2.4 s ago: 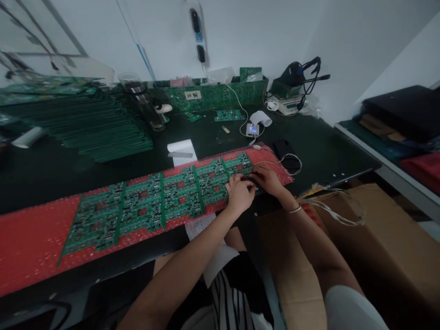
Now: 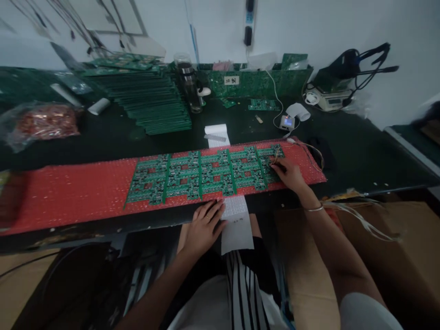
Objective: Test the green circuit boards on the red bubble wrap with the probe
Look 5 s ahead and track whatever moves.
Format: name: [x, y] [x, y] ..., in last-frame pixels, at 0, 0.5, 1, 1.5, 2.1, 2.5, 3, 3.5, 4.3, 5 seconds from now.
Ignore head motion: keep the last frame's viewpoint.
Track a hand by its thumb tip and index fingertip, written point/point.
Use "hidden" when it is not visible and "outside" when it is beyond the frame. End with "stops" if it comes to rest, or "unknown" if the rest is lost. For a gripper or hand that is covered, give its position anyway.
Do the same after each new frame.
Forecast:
small test probe with white cable: [272, 164] [272, 162] [273, 163] [276, 163] [277, 163] [276, 161] [274, 157] [273, 153] [246, 144] [245, 144]
left hand: [224, 221]/[227, 207] [216, 220]/[221, 210] [215, 221]/[219, 214] [215, 220]/[218, 218] [216, 210]/[217, 212] [260, 160]/[263, 163] [261, 155]/[264, 158] [250, 151]/[256, 154] [240, 171]/[244, 174] [240, 171]/[244, 173]
right hand: [272, 166]/[270, 164] [271, 165]/[269, 161] [272, 166]/[270, 162] [277, 165]/[275, 161] [277, 165]/[276, 161] [277, 161]/[275, 159] [274, 159]/[271, 163] [270, 155]/[270, 158] [246, 144]/[248, 147] [245, 144]/[245, 146]

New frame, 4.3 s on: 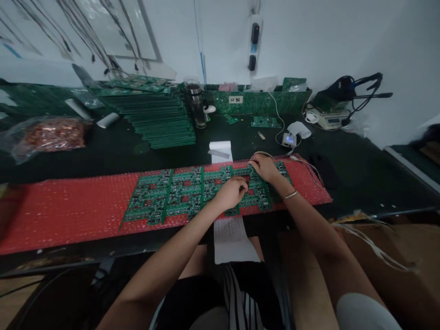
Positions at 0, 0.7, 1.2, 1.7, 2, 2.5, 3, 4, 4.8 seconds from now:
small test probe with white cable: [250, 161] [248, 161] [249, 161] [248, 162] [249, 160] [249, 160] [249, 160] [264, 170] [260, 188]
left hand: [244, 189]/[248, 192] [244, 189]/[248, 192] [243, 189]/[248, 192] [243, 189]/[247, 191] [247, 178]/[250, 180] [250, 171]/[251, 173] [251, 175]/[254, 173] [252, 186]/[254, 175] [225, 248]/[225, 235]
right hand: [250, 161]/[252, 164] [249, 162]/[249, 163] [248, 162]/[249, 164] [247, 162]/[249, 164] [248, 161]/[249, 164] [249, 161]/[249, 164] [249, 161]/[250, 164] [261, 170]/[264, 174] [259, 191]/[260, 193]

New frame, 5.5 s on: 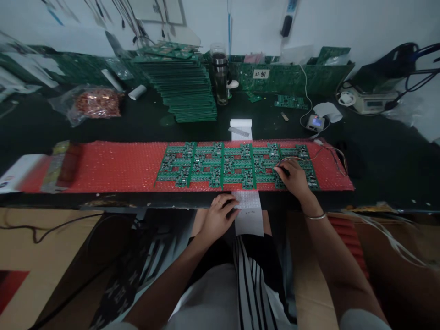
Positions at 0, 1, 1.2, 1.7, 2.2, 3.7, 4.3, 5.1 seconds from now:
small test probe with white cable: [276, 166] [277, 165] [276, 165] [276, 165] [284, 160] [265, 162] [265, 163] [268, 159]
left hand: [238, 209]/[240, 205] [274, 182]/[277, 186] [275, 179]/[277, 181] [276, 180]/[277, 180] [271, 188]/[277, 184] [241, 207]/[244, 207] [240, 210]/[244, 212] [256, 156]/[260, 159]
right hand: [275, 169]/[276, 170] [276, 167]/[276, 170] [276, 167]/[277, 171] [276, 166]/[275, 170] [284, 161]/[282, 164] [265, 166]/[263, 163] [266, 166]/[263, 164] [268, 164]/[267, 163]

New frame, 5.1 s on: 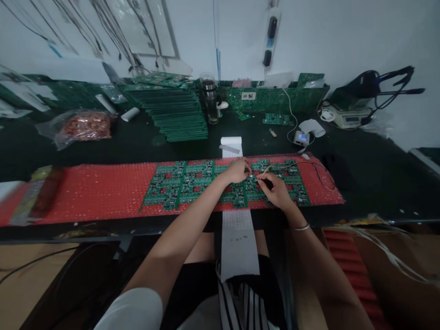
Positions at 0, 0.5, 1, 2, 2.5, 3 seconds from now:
small test probe with white cable: [258, 177] [258, 177] [254, 165] [233, 160] stops
left hand: [248, 173]/[251, 176] [248, 173]/[251, 175] [254, 187]/[252, 177] [231, 237]/[232, 230] [237, 232]/[238, 229] [236, 232]/[239, 232]
right hand: [259, 182]/[258, 181] [259, 181]/[259, 181] [253, 165]/[255, 168] [231, 160]/[234, 163] stops

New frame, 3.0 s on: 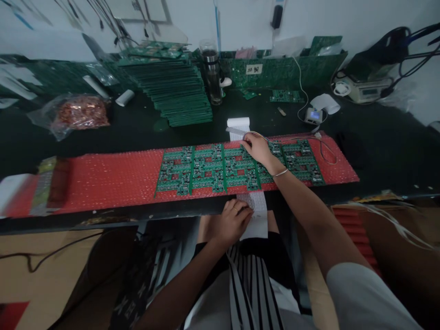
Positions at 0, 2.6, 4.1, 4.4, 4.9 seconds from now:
small test probe with white cable: [243, 141] [247, 156] [247, 168] stops
left hand: [251, 212]/[253, 212] [239, 172]/[239, 162] [255, 212]/[255, 209] [255, 210]/[257, 209] [254, 211]/[256, 213]
right hand: [241, 141]/[243, 144] [251, 158]/[249, 158] [246, 169]/[246, 171] stops

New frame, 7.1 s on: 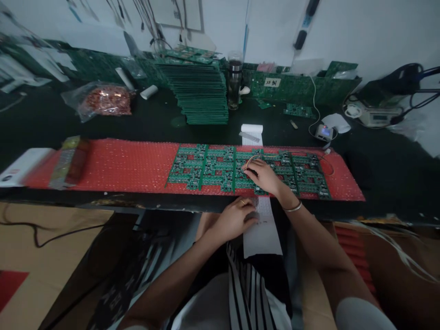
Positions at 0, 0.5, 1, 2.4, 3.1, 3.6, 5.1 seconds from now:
small test probe with white cable: [244, 168] [246, 168] [246, 168] [251, 158] [224, 144] [225, 143] [226, 141]
left hand: [257, 220]/[258, 215] [264, 214]/[265, 213] [265, 216]/[266, 215] [245, 169]/[243, 165] [248, 225]/[246, 225] [265, 220]/[266, 216] [227, 165]/[231, 167]
right hand: [244, 171]/[241, 172] [245, 169]/[247, 172] [246, 170]/[247, 172] [250, 157]/[249, 156] [222, 143]/[229, 147] [223, 144]/[228, 145] [225, 140]/[230, 144]

